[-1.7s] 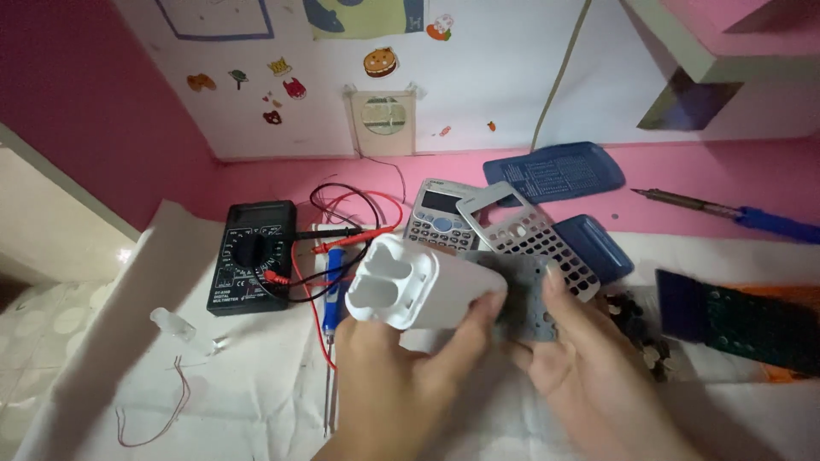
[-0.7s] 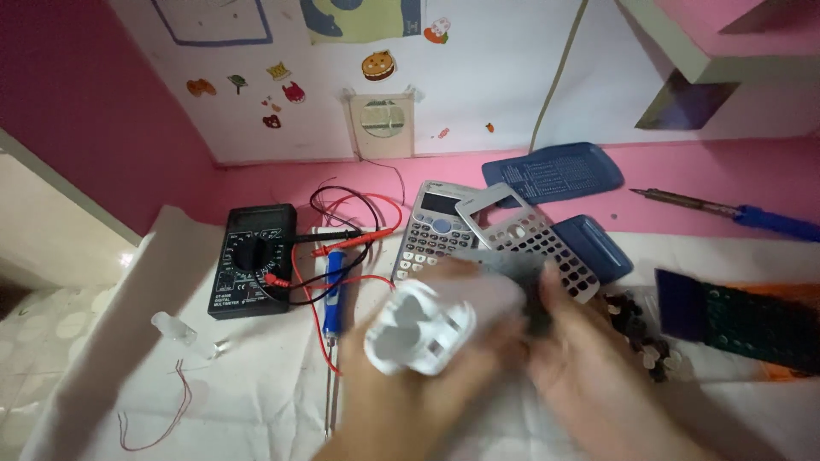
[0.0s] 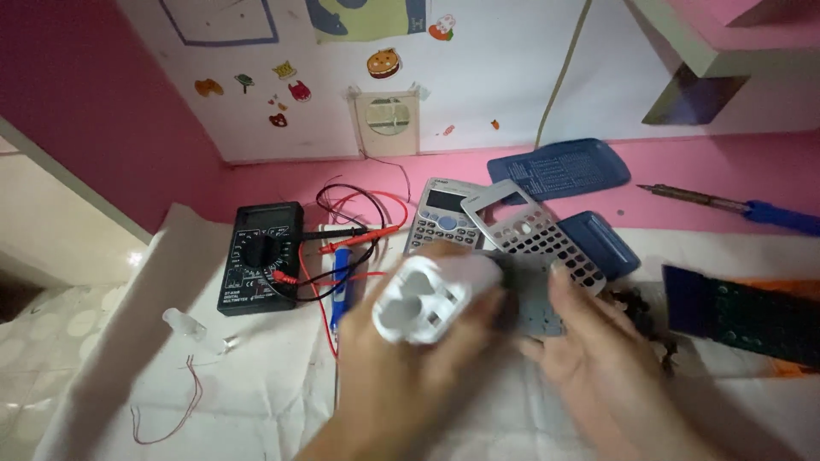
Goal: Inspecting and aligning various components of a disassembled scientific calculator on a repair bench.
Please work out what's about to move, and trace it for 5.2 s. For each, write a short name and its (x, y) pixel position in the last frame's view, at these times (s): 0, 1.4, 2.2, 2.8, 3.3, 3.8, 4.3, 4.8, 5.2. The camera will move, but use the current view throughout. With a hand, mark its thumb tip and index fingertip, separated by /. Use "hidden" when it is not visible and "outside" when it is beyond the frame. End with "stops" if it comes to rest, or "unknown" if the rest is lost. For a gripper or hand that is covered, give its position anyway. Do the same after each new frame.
white rectangular cleaning brush: (439, 289) (462, 312) (483, 318) (365, 245) (345, 240) (373, 256) (420, 282) (474, 314) (481, 332)
gray rubber keypad membrane: (519, 293) (515, 282) (517, 277) (523, 277) (532, 275) (521, 284) (520, 285) (511, 268) (503, 270)
left hand: (488, 300)/(473, 265) (490, 329)/(481, 279) (483, 345)/(514, 288) (443, 252)/(431, 263) (422, 241)/(390, 236) (428, 269)/(394, 249) (479, 291)/(449, 254) (516, 325)/(493, 276) (517, 341)/(499, 282)
right hand: (559, 274)/(516, 260) (552, 260)/(510, 246) (554, 253)/(507, 264) (559, 249)/(507, 229) (577, 250)/(528, 226) (574, 254)/(529, 231) (561, 258)/(523, 241) (558, 258)/(530, 234) (558, 257)/(519, 246)

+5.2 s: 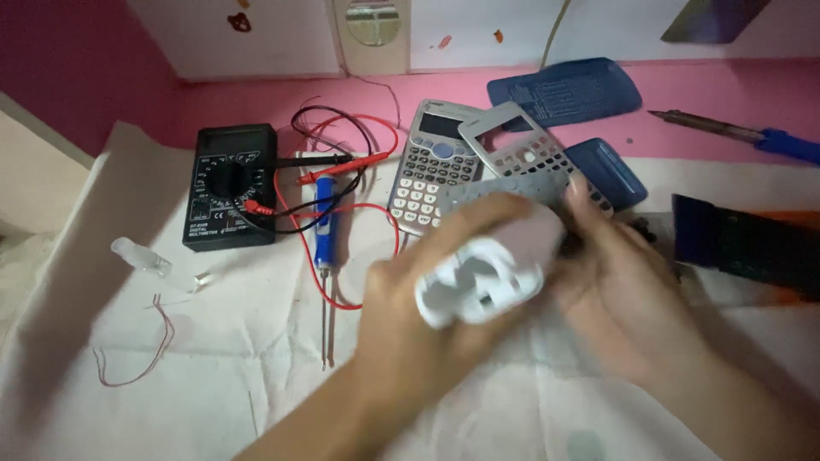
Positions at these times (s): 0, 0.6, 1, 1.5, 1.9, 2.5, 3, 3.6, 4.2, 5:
white rectangular cleaning brush: (495, 264) (435, 198) (490, 240) (499, 248) (513, 255) (486, 223) (430, 190) (508, 234) (502, 242) (503, 230)
gray rubber keypad membrane: (510, 201) (530, 208) (527, 209) (527, 210) (537, 200) (542, 202) (527, 214) (549, 199) (538, 197) (551, 200)
left hand: (539, 272)/(517, 205) (490, 218)/(476, 183) (481, 272)/(488, 215) (481, 281)/(491, 222) (500, 282)/(522, 210) (483, 262)/(490, 175) (492, 239)/(462, 174) (519, 257)/(525, 204) (501, 274)/(509, 197) (509, 250)/(511, 178)
right hand: (576, 183)/(529, 174) (588, 172)/(538, 157) (570, 181)/(528, 172) (573, 183)/(546, 172) (587, 182)/(536, 190) (597, 163)/(558, 152) (578, 176)/(542, 164) (589, 170)/(553, 149) (592, 163)/(553, 155) (579, 177)/(543, 158)

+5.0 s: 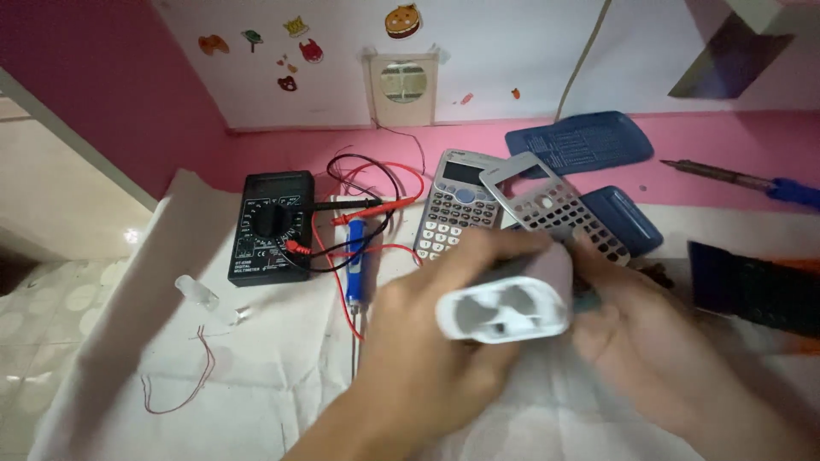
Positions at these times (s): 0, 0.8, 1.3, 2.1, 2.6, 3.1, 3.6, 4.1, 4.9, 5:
white rectangular cleaning brush: (516, 292) (503, 276) (532, 322) (486, 271) (494, 282) (503, 297) (559, 344) (407, 210) (291, 159) (310, 167)
gray rubber keypad membrane: (561, 256) (551, 258) (539, 253) (583, 277) (563, 264) (554, 267) (538, 263) (567, 251) (558, 244) (559, 245)
left hand: (522, 311)/(523, 246) (495, 310)/(487, 236) (524, 338)/(551, 267) (551, 293)/(529, 269) (555, 296)/(526, 240) (538, 321)/(541, 263) (531, 359)/(565, 281) (460, 237)/(437, 229) (363, 170)/(329, 164) (377, 176)/(342, 164)
right hand: (587, 238)/(553, 217) (600, 230)/(556, 220) (606, 234)/(559, 215) (592, 233)/(533, 218) (612, 236)/(555, 207) (593, 249)/(549, 235) (586, 242)/(564, 262) (611, 212)/(600, 195) (619, 202)/(585, 201) (617, 203)/(590, 201)

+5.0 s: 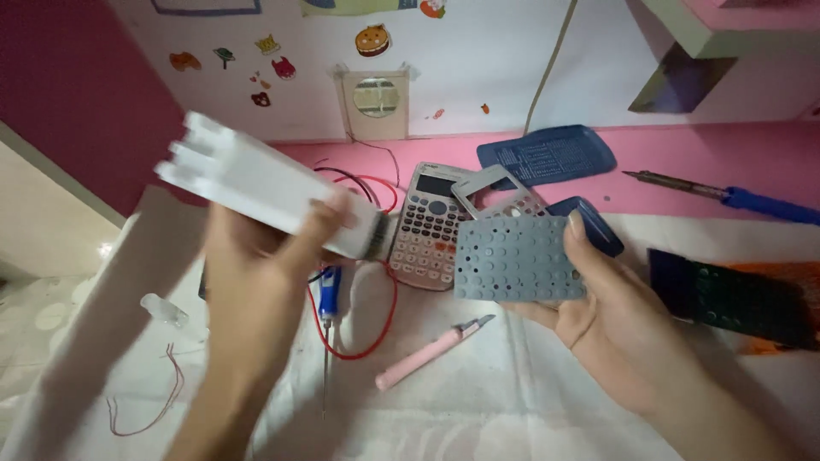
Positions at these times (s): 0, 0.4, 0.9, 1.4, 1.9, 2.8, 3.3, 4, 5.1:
white rectangular cleaning brush: (273, 188) (396, 248) (442, 276) (432, 261) (379, 238) (353, 210) (337, 201) (337, 202) (450, 277)
gray rubber keypad membrane: (519, 259) (513, 269) (520, 269) (507, 273) (500, 262) (510, 255) stops
left hand: (339, 196)/(306, 185) (459, 279)/(408, 269) (501, 303)/(484, 286) (485, 288)/(460, 268) (433, 254)/(412, 240) (417, 228)/(391, 224) (402, 212)/(382, 218) (405, 210)/(384, 223) (492, 294)/(474, 266)
right hand: (571, 219)/(547, 216) (563, 235)/(506, 228) (558, 234)/(510, 221) (527, 256)/(496, 229) (535, 248)/(512, 236) (547, 237)/(513, 217) (529, 263)/(521, 252) (532, 262)/(520, 243) (537, 260)/(525, 252)

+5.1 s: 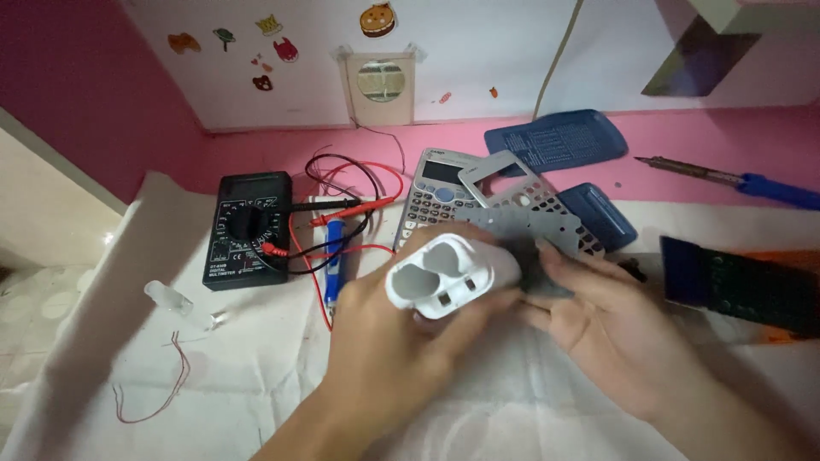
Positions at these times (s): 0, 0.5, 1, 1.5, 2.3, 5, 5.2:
white rectangular cleaning brush: (455, 271) (396, 228) (368, 210) (421, 243) (299, 163) (152, 259) (152, 259)
gray rubber keypad membrane: (519, 248) (519, 244) (521, 239) (511, 256) (476, 274) (497, 245) (500, 248)
left hand: (498, 290)/(479, 260) (443, 247)/(414, 236) (435, 228)/(424, 225) (483, 271)/(464, 253) (353, 227)/(296, 138) (346, 259)/(297, 117) (433, 251)/(415, 171)
right hand: (544, 253)/(532, 245) (547, 244)/(542, 248) (548, 235)/(532, 229) (522, 281)/(481, 251) (508, 291)/(495, 261) (539, 248)/(518, 229) (517, 255)/(498, 229)

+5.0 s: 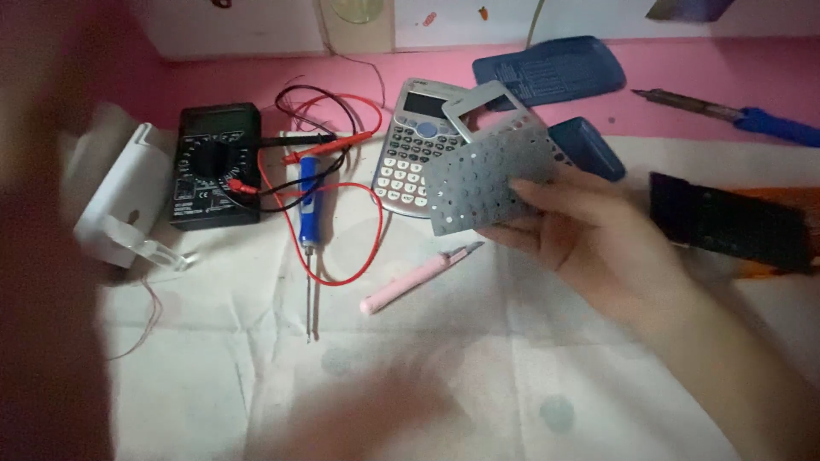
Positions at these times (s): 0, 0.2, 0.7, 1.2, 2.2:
gray rubber keypad membrane: (489, 181) (492, 183) (461, 173) (315, 107) (346, 143)
silver calculator faceplate: (507, 131) (507, 131) (507, 131) (493, 115) (516, 114)
left hand: (316, 172)/outside (418, 174)/(399, 86) (408, 181)/(406, 157) (284, 109)/(282, 104) (314, 136)/(316, 104)
right hand: (532, 183)/(512, 163) (509, 188)/(490, 162) (511, 178)/(498, 161) (544, 122)/(527, 127) (518, 173)/(539, 109)

